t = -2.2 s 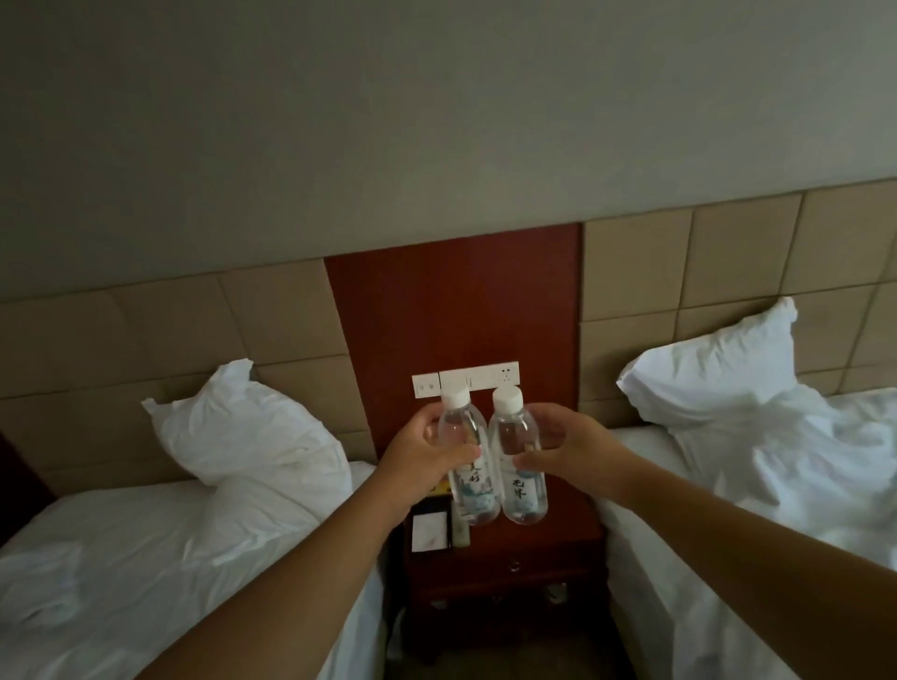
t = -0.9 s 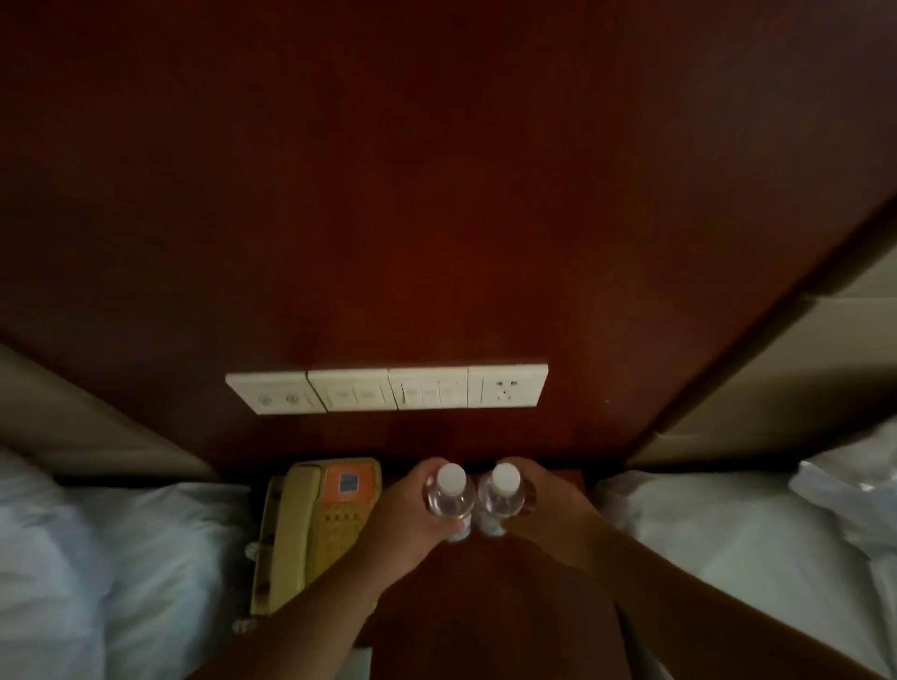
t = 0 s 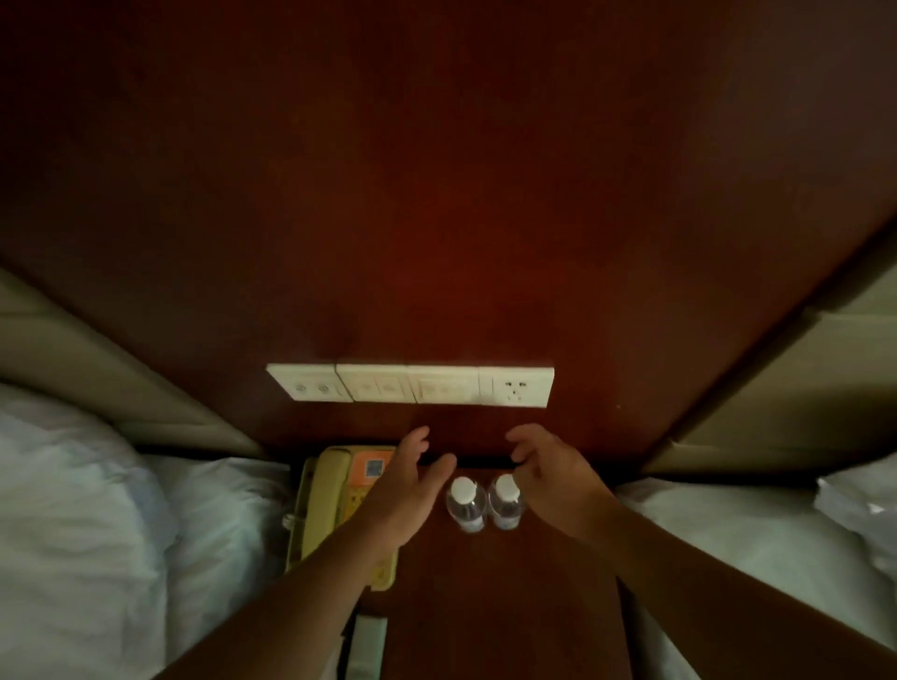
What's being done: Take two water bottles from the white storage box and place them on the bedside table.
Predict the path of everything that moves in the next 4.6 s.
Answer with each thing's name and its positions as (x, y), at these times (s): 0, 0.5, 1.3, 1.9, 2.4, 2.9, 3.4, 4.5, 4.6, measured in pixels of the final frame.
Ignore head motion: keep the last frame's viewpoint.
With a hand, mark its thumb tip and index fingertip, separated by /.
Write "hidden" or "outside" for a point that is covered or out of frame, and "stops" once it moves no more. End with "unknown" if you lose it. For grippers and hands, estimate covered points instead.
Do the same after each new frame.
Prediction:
left hand: (458, 455)/(430, 424) outside unknown
right hand: (520, 468)/(501, 439) outside unknown

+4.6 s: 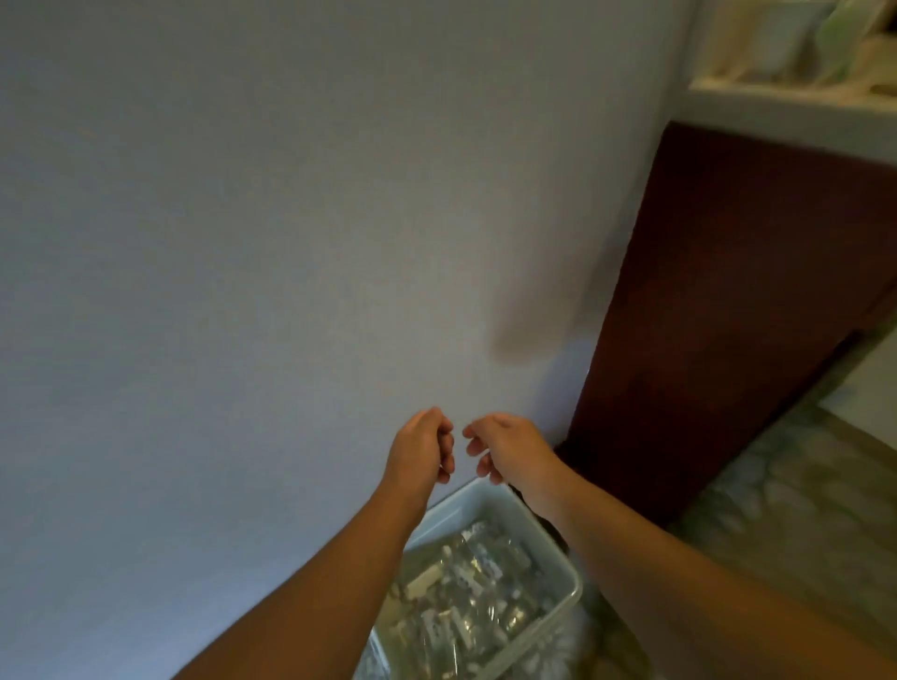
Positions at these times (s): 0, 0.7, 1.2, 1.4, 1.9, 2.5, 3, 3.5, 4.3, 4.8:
clear water bottle with white cap: hidden hidden (471, 593) (464, 585) (461, 498) (786, 277) hidden hidden hidden hidden
clear water bottle with white cap: hidden hidden (473, 549) (488, 546) (501, 476) outside hidden hidden hidden hidden
left hand: (438, 426)/(450, 434) (455, 555)/(459, 555) (458, 600)/(461, 577) (459, 595)/(462, 570) (469, 509)/(467, 503) (835, 279)/(830, 274) unknown
right hand: (476, 426)/(463, 436) (477, 543)/(477, 542) (474, 563)/(470, 536) (484, 550)/(490, 545) (495, 508)/(484, 492) outside/(849, 277) unknown

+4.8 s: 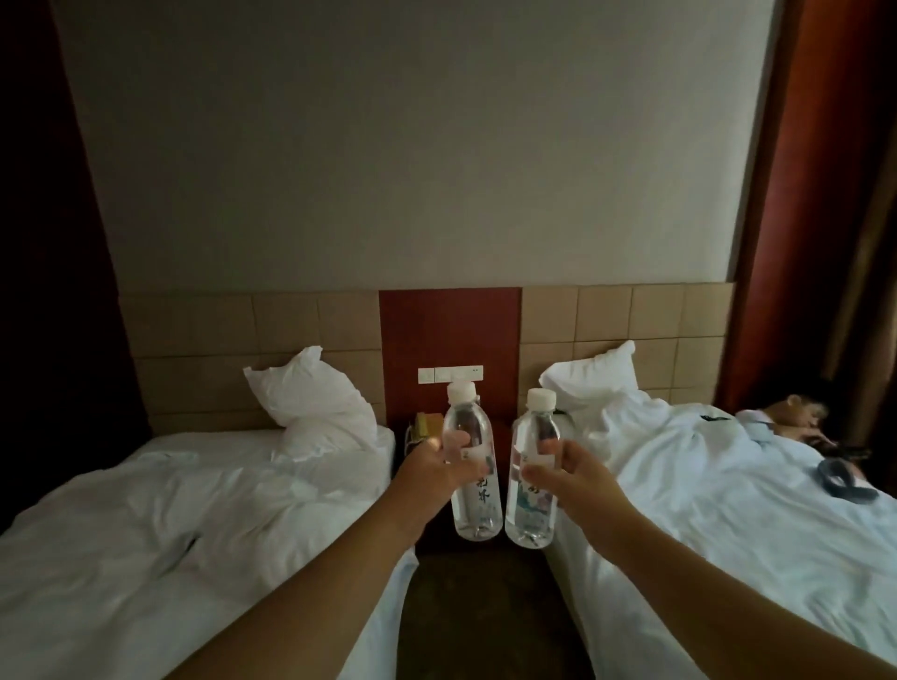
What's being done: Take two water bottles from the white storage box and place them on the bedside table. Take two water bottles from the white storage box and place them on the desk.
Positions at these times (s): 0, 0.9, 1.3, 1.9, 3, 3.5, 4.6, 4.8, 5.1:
clear water bottle with white cap: (471, 463) (470, 344) (475, 355) (468, 398) (468, 412) (468, 412) hidden hidden hidden
clear water bottle with white cap: (534, 471) (494, 345) (491, 355) (480, 398) (479, 414) (479, 414) hidden hidden hidden
left hand: (490, 460)/(480, 435) (478, 342)/(471, 339) (481, 357)/(476, 350) (472, 403)/(465, 395) (470, 423)/(457, 419) (430, 401)/(429, 398) (514, 438)/(507, 437) (599, 522)/(596, 531) outside
right hand: (520, 472)/(528, 454) (489, 346)/(493, 338) (488, 360)/(490, 351) (477, 405)/(479, 400) (484, 427)/(485, 423) (440, 396)/(441, 394) (456, 440)/(461, 448) (506, 527)/(514, 534) outside

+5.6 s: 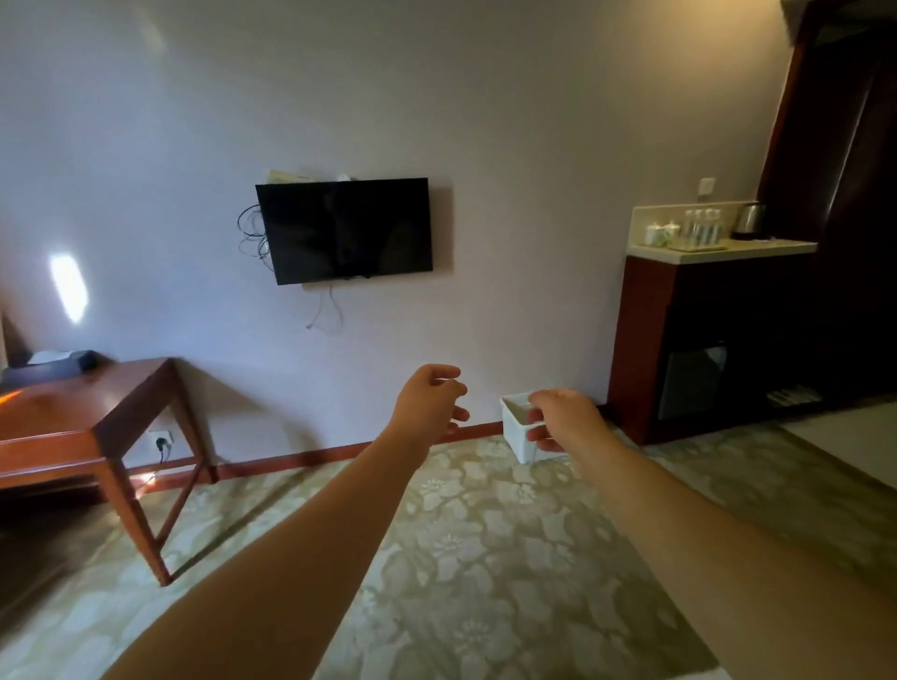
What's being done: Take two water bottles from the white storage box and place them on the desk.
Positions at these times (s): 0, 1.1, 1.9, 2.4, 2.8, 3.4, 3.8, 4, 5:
clear water bottle with white cap: hidden hidden hidden hidden (526, 434) (527, 414) (511, 351) (491, 326) (348, 279)
clear water bottle with white cap: hidden hidden hidden hidden (536, 430) (536, 409) (519, 356) (500, 322) (363, 270)
left hand: (456, 387)/(459, 373) (527, 287)/(531, 286) (532, 319)/(534, 318) (523, 387)/(524, 388) (532, 434)/(524, 433) (533, 411)/(526, 414) (516, 343)/(507, 352) (492, 320)/(486, 323) (352, 272)/(339, 268)
right hand: (535, 399)/(527, 404) (568, 292)/(565, 293) (555, 319)/(555, 319) (538, 392)/(539, 391) (528, 431)/(543, 434) (533, 406)/(529, 412) (515, 353)/(511, 359) (497, 320)/(491, 325) (359, 261)/(349, 270)

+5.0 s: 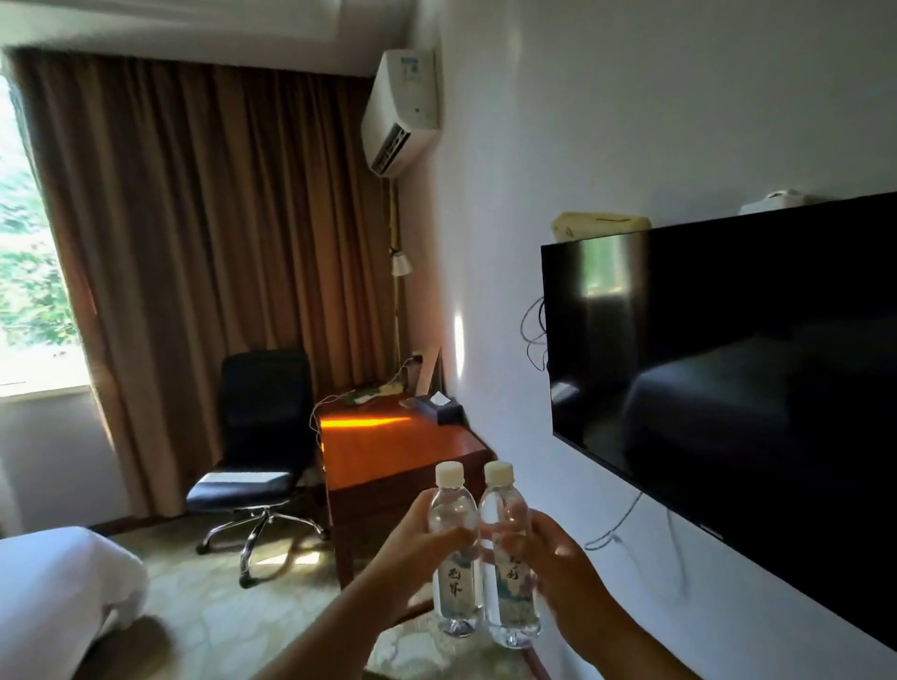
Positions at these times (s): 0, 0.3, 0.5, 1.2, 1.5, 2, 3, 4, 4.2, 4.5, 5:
clear water bottle with white cap: (454, 551) (418, 466) (402, 439) (405, 392) (422, 388) (444, 405) (447, 407) hidden hidden hidden hidden
clear water bottle with white cap: (507, 557) (451, 453) (430, 429) (416, 387) (436, 395) (452, 413) (454, 414) hidden hidden hidden hidden
left hand: (478, 537)/(466, 500) (431, 458)/(427, 433) (412, 431)/(410, 416) (410, 389)/(412, 378) (428, 388)/(432, 379) (442, 407)/(453, 399) (428, 413)/(440, 414) (392, 468)/(392, 478) (337, 584)/(322, 587) outside unknown
right hand: (502, 520)/(491, 520) (446, 444)/(446, 435) (424, 424)/(427, 416) (411, 384)/(422, 379) (432, 399)/(443, 391) (447, 416)/(462, 411) (455, 415)/(474, 412) (376, 503)/(372, 495) (272, 660)/(277, 638) outside unknown

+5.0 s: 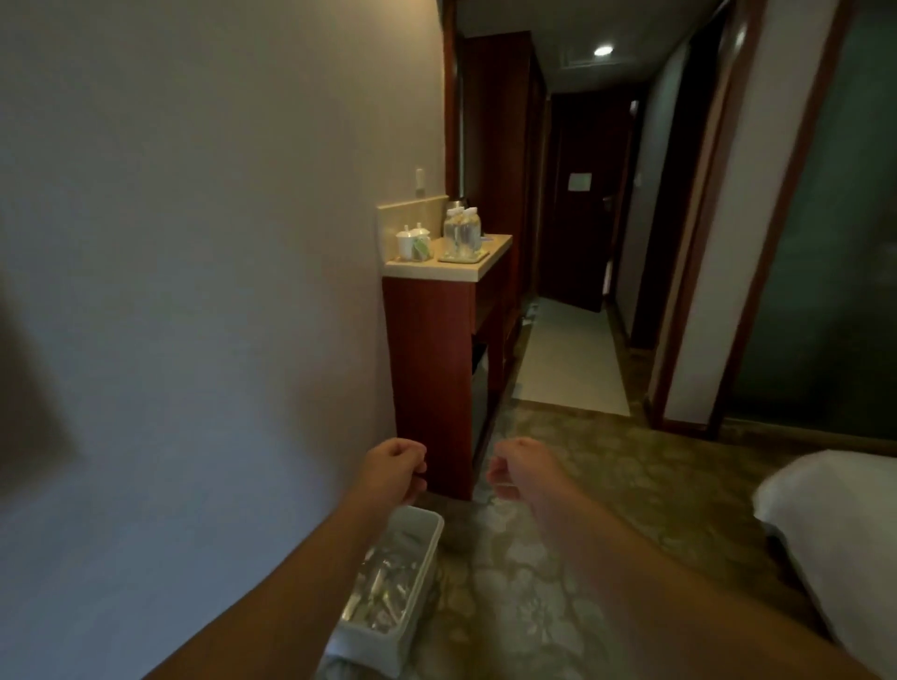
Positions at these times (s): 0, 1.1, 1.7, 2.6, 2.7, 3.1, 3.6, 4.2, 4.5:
clear water bottle with white cap: hidden hidden hidden (354, 610) (353, 611) (352, 585) (304, 501) outside hidden
clear water bottle with white cap: hidden hidden hidden hidden (371, 587) (365, 566) (313, 485) (7, 505) outside
left hand: (416, 453)/(425, 455) (329, 445)/(333, 440) (348, 565)/(352, 563) (363, 601)/(351, 608) (350, 597)/(341, 608) (348, 569)/(339, 579) (303, 484)/(285, 501) outside unknown
right hand: (500, 448)/(493, 451) (363, 440)/(364, 437) (366, 554)/(366, 555) unknown

